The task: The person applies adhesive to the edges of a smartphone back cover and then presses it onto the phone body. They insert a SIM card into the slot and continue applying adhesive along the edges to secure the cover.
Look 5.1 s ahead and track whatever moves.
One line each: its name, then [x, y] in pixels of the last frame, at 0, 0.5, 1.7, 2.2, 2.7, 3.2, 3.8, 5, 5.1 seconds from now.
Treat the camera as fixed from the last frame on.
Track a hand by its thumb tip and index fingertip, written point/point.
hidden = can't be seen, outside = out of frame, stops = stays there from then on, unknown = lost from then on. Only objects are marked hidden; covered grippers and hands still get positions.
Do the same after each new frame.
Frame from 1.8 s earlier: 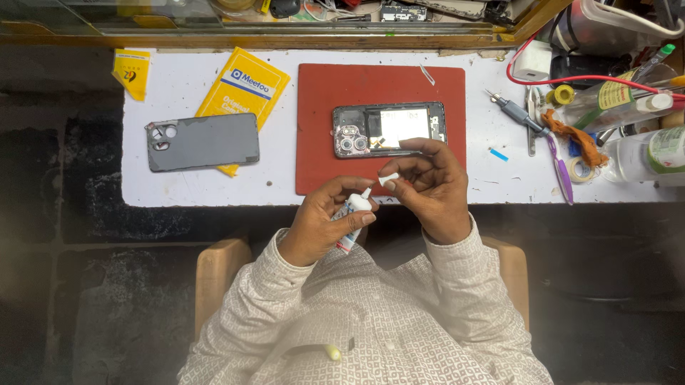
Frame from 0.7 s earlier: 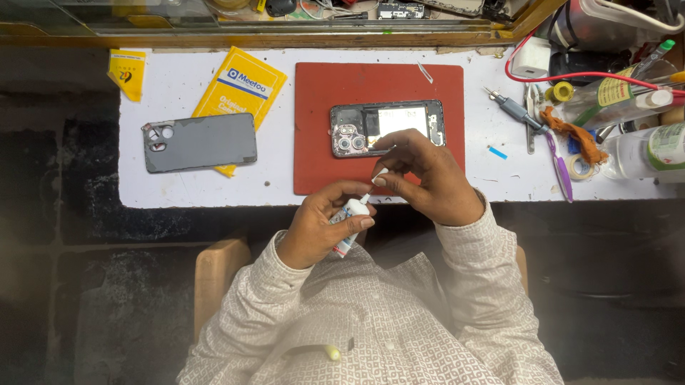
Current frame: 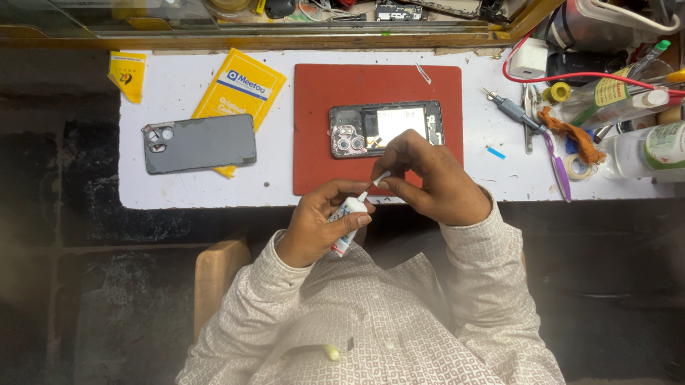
small white glue cap: [382, 178] [384, 180] [380, 167] [381, 168] [382, 168] [382, 168] [382, 167] [370, 189] [371, 194]
left hand: [365, 220]/[368, 188] [365, 218]/[369, 191] [364, 208]/[365, 180] [364, 210]/[367, 183] [365, 214]/[369, 184] [368, 213]/[370, 182] [368, 214]/[370, 181] [367, 212]/[356, 173] [370, 217]/[360, 173]
right hand: [384, 184]/[389, 161] [391, 188]/[393, 166] [387, 171]/[379, 153] [390, 172]/[382, 156] [389, 173]/[382, 157] [389, 172]/[383, 157] [389, 170]/[383, 156] [379, 185]/[371, 181] [379, 190]/[377, 193]

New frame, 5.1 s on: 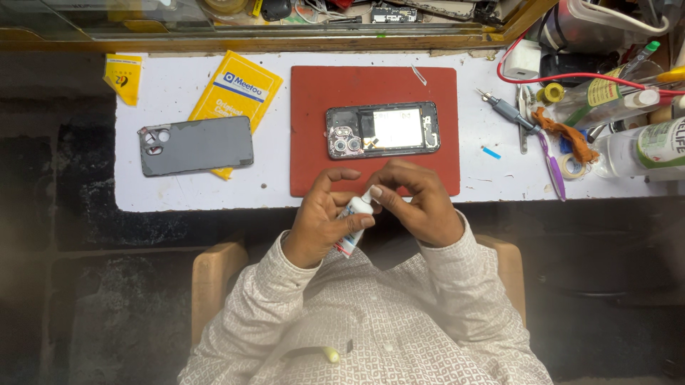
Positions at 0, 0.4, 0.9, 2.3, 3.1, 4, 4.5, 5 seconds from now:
white glue tube: [353, 225] [345, 217] [361, 204] [507, 135] stops
small white glue cap: [368, 195] [373, 197] [373, 182] [503, 105] stops
gray patterned phone back cover: [196, 147] [196, 147] [196, 147] [196, 147] [208, 138] [350, 222] [401, 155] [383, 151]
left hand: [368, 218]/[357, 175] [369, 229]/[361, 172] [380, 209]/[353, 159] [310, 187]/[273, 105] [211, 183]/[163, 86] [335, 196]/[370, 193] [305, 164]/[305, 140] [330, 178]/[326, 146]
right hand: [376, 191]/[374, 194] [364, 201]/[376, 202] [385, 208]/[383, 183] [521, 144]/[538, 140] [535, 157]/[559, 149] [405, 231]/[400, 208] [442, 189]/[440, 146] [424, 184]/[420, 144]

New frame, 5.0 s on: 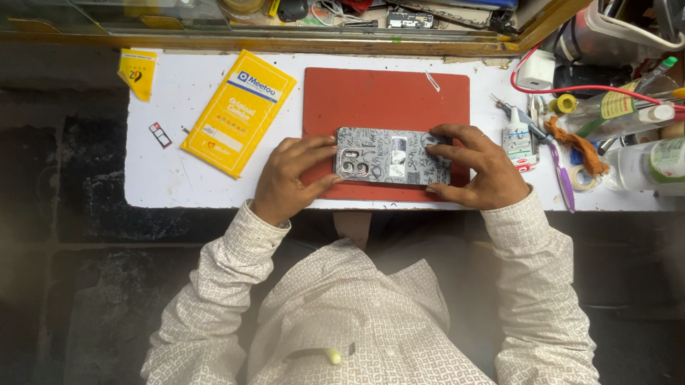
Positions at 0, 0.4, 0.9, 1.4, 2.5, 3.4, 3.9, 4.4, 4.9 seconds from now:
left hand: [337, 180]/[334, 149] [339, 180]/[335, 152] [340, 179]/[336, 151] [339, 179]/[337, 152] [361, 169]/[342, 119] [343, 137]/[343, 131] [344, 143]/[348, 131] [346, 147]/[346, 132] [350, 158]/[347, 145]
right hand: [431, 190]/[428, 150] [430, 190]/[426, 150] [430, 190]/[424, 151] [428, 190]/[423, 155] [424, 188]/[421, 158] [423, 189]/[423, 159] [422, 189]/[420, 157] [421, 191]/[427, 138] [434, 166]/[443, 150]

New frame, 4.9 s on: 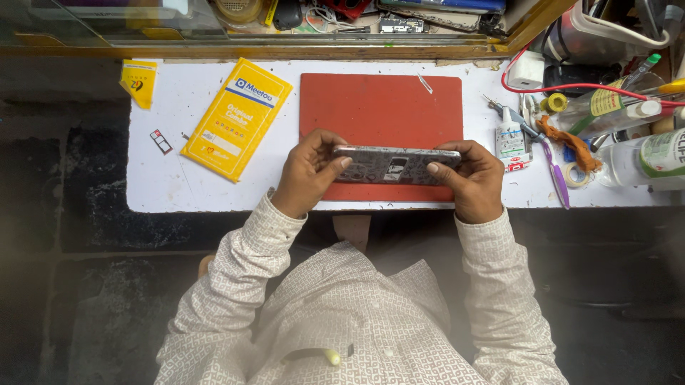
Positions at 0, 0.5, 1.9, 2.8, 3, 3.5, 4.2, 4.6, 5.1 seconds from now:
gray patterned phone back cover: [395, 167] [394, 170] [403, 160] [387, 157] [386, 157] [384, 158] [379, 163] [379, 165] [387, 168]
smartphone body: [395, 164] [394, 166] [404, 156] [388, 152] [388, 153] [386, 154] [381, 158] [381, 161] [387, 165]
left hand: [348, 161]/[344, 148] [368, 168]/[363, 157] [388, 166]/[394, 150] [376, 146]/[376, 128] [371, 147]/[373, 132] [371, 154]/[371, 133] [371, 163]/[372, 145] [382, 170]/[372, 152] [371, 168]/[375, 155]
right hand: [431, 167]/[439, 151] [426, 169]/[435, 153] [410, 165]/[417, 146] [405, 160]/[412, 141] [402, 163]/[407, 144] [401, 161]/[406, 143] [403, 169]/[397, 145] [397, 165]/[396, 154] [346, 167]/[394, 169]

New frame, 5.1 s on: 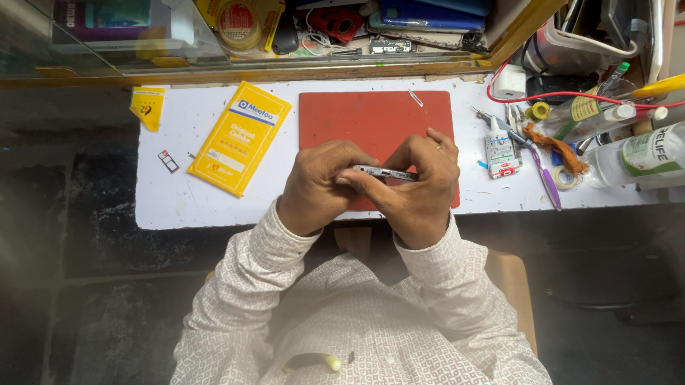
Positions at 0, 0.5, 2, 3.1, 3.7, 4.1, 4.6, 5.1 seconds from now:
gray patterned phone back cover: [383, 176] [375, 179] [385, 169] [400, 166] [384, 154] [390, 154] [389, 156] [389, 162]
smartphone body: [383, 173] [375, 176] [385, 166] [400, 161] [384, 154] [390, 154] [389, 156] [389, 161]
left hand: [368, 178]/[372, 165] [374, 185]/[368, 171] [365, 172]/[361, 162] [400, 159]/[398, 149] [383, 137]/[383, 134] [384, 130]/[386, 124] [383, 129]/[380, 133] [384, 136]/[380, 142]
right hand: [344, 177]/[391, 177] [393, 188]/[389, 165] [414, 172]/[417, 159] [424, 167]/[431, 147] [428, 146]/[431, 130] [427, 127]/[425, 112] [427, 126]/[421, 115] [421, 129]/[421, 123]

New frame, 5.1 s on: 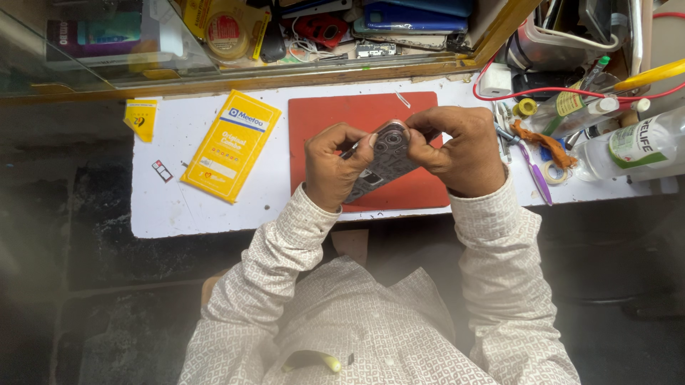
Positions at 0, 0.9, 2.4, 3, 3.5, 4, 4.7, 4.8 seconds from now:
gray patterned phone back cover: [380, 164] [375, 154] [352, 150] [364, 136] stops
smartphone body: [380, 163] [375, 151] [351, 148] [364, 136] stops
left hand: [374, 138]/[370, 144] [370, 140]/[368, 129] [343, 127]/[338, 123] [350, 131]/[336, 83] [334, 126]/[327, 81] [333, 109]/[332, 93] [331, 101]/[329, 103] [331, 100]/[332, 101]
right hand: [409, 130]/[409, 123] [386, 143]/[388, 128] [366, 148]/[367, 133] [364, 128]/[372, 109] [355, 128]/[366, 111] stops

